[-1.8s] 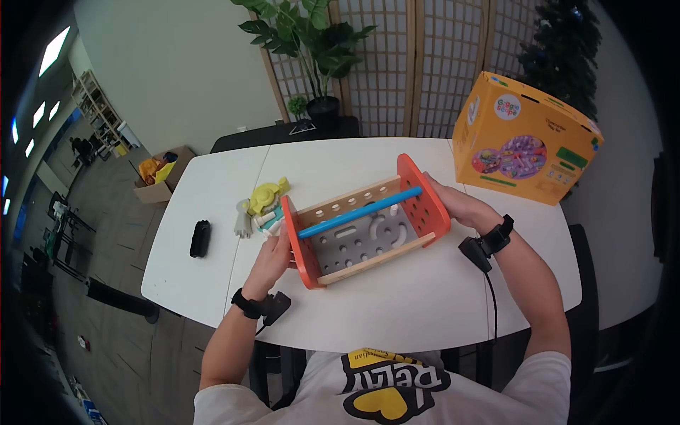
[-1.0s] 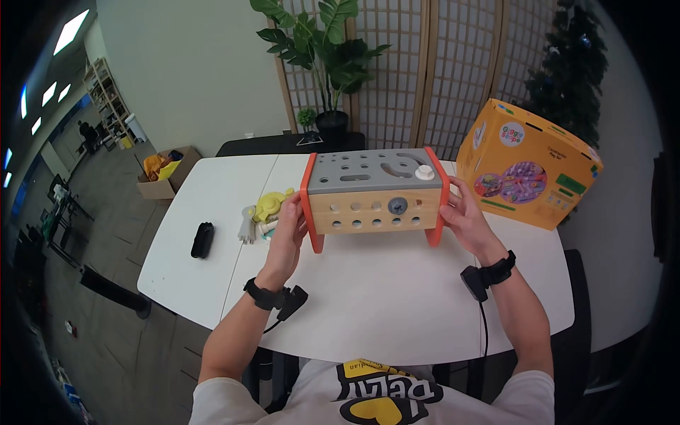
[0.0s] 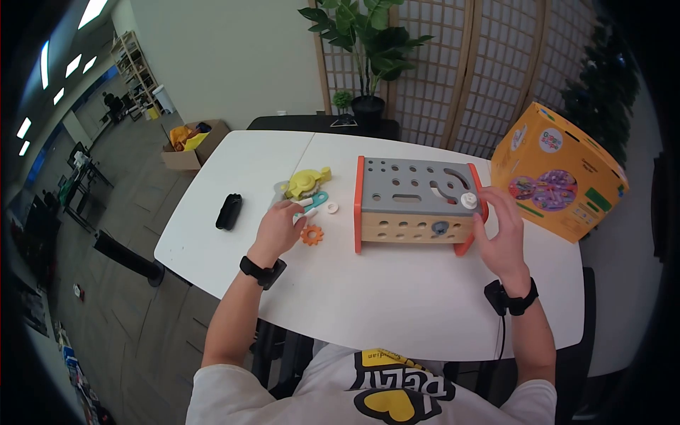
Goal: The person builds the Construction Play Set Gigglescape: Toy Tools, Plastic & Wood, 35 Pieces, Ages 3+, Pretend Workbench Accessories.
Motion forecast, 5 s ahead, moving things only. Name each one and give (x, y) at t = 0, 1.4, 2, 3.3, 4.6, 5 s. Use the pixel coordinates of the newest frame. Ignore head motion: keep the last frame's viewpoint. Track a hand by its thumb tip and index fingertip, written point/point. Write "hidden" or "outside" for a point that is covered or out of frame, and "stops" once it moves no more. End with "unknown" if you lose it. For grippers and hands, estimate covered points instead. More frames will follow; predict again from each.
orange gear: (311, 235) (302, 236) (333, 238) (413, 244) (424, 226) (421, 234)
long white bolt: (303, 203) (291, 211) (342, 233) (413, 238) hidden (417, 238)
left hand: (304, 220)/(302, 213) (290, 222)/(284, 211) (329, 249)/(319, 237) (395, 253)/(396, 222) (404, 234)/(414, 201) (337, 171)/(337, 162)
right hand: (477, 218)/(481, 196) (309, 246)/(313, 244) (344, 245)/(345, 206) (406, 257)/(413, 242) (426, 237)/(425, 220) (461, 205)/(463, 189)

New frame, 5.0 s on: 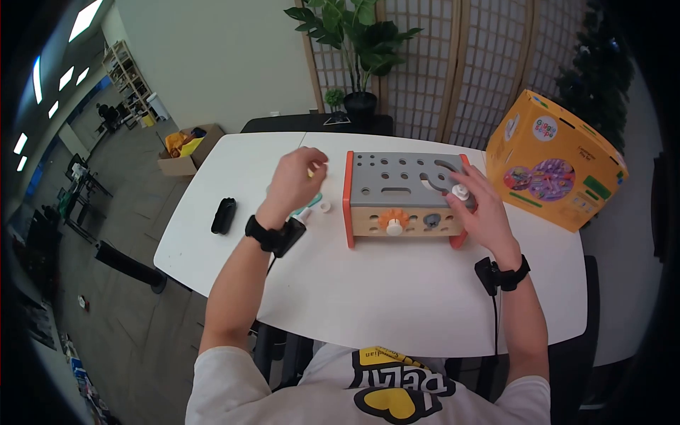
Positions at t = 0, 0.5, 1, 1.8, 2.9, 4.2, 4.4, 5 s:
wooden toy workbench with red ends: (407, 197) (405, 201) (398, 208) (399, 209) (412, 215) (422, 216) (421, 212) (420, 210)
yellow and gray toy saw: (312, 172) (296, 183) (327, 126) (344, 166) (394, 174) (400, 174) (392, 158) (361, 127)
orange gear: (393, 221) (393, 221) (393, 221) (393, 221) (393, 221) (419, 244) (418, 236) (406, 188)
long white bolt: (394, 226) (394, 226) (394, 226) (394, 226) (394, 226) (424, 250) (422, 244) (408, 182)
left hand: (325, 171)/(325, 162) (273, 191)/(272, 186) (312, 139)/(304, 119) (354, 170)/(346, 142) (302, 226)/(297, 217) (378, 273)/(361, 190) (379, 263)/(363, 181) (358, 198)/(350, 172)
right hand: (452, 199)/(455, 182) (448, 214)/(446, 194) (447, 220)/(443, 200) (447, 220)/(444, 202) (471, 210)/(462, 194) (471, 222)/(472, 195) (472, 212)/(472, 193) (481, 196)/(471, 188)

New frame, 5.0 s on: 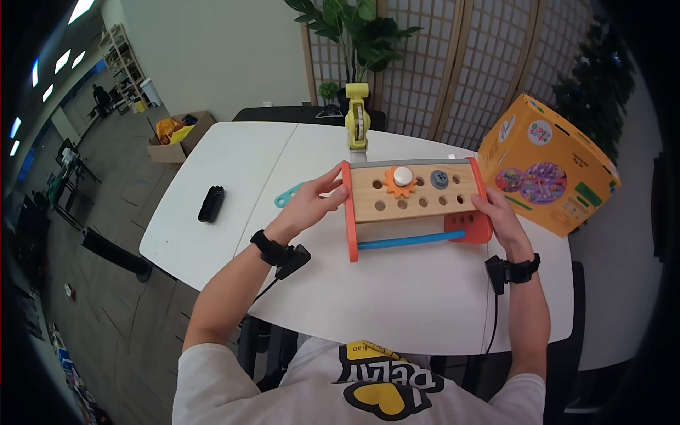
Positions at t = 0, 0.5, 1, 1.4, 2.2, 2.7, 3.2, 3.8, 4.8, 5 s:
yellow and gray toy saw: (357, 119) (354, 146) stops
long white bolt: (403, 176) (389, 170) stops
white round nut: hidden hidden hidden (324, 181) (378, 214) (370, 227) (358, 220) stops
left hand: (350, 190)/(343, 164) (340, 172)/(344, 188) (314, 197)/(312, 190) (323, 188)/(326, 175) (368, 229)/(376, 209) (335, 208)/(326, 201) (337, 212)/(336, 215) stops
right hand: (474, 195)/(463, 187) (468, 190)/(453, 189) (472, 194)/(475, 181) (422, 224)/(420, 198) (378, 221)/(375, 205) (377, 232)/(373, 224) (368, 224)/(366, 220) stops

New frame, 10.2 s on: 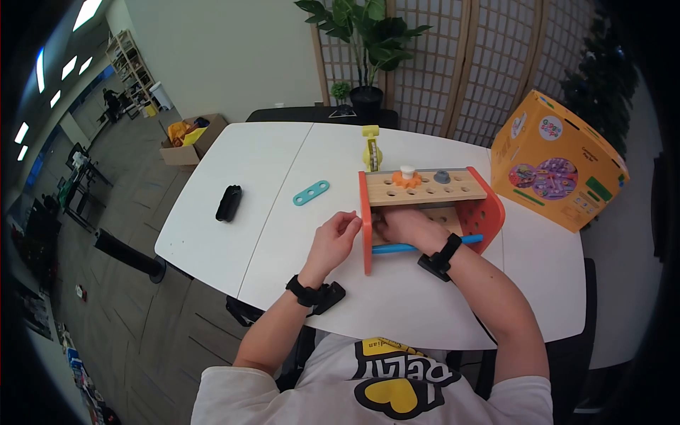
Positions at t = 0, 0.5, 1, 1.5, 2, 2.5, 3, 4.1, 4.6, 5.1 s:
wooden toy workbench with red ends: (427, 210) (427, 210) (427, 210) (427, 210) (427, 210) (427, 210) (427, 210) (428, 193) stops
yellow and gray toy saw: (372, 149) (372, 149) (372, 149) (372, 149) (372, 149) (372, 149) (372, 149) (377, 103) (387, 138) (389, 137)
orange gear: (406, 178) (406, 178) (406, 178) (406, 178) (406, 178) (406, 178) (406, 178) (416, 176) (412, 217) (416, 210)
long white bolt: (407, 171) (407, 171) (407, 171) (407, 171) (407, 171) (407, 171) (407, 171) (418, 174) (414, 224) (418, 217)
left hand: (358, 219)/(355, 217) (358, 219)/(355, 217) (358, 220)/(355, 217) (357, 220)/(355, 217) (357, 220)/(356, 218) (357, 221)/(356, 218) (359, 221)/(357, 218) (370, 204)/(363, 167) (364, 226)/(371, 188) (316, 203)/(311, 189)
right hand: (380, 223)/(379, 215) (381, 227)/(379, 217) (381, 225)/(377, 218) (388, 227)/(379, 218) (383, 226)/(379, 219) (385, 228)/(378, 218) (381, 228)/(376, 217) (496, 191)/(486, 167) (480, 223)/(486, 173) (480, 212)/(483, 172)

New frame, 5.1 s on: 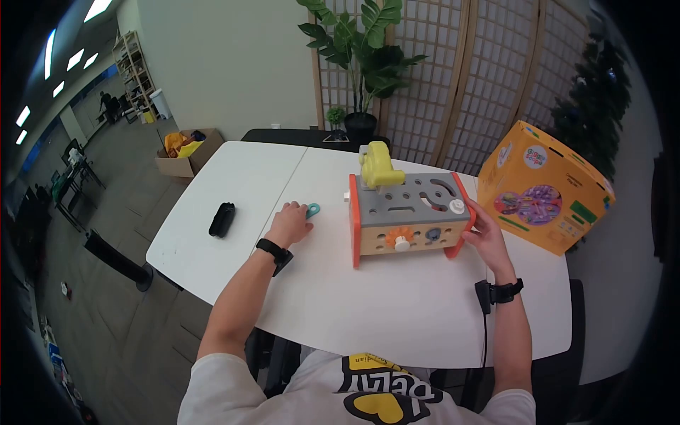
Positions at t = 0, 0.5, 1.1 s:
teal three-hole strip: (309, 211) (343, 195) (375, 206)
left hand: (306, 225)/(303, 212) (338, 206)/(340, 191) (317, 192)/(314, 179)

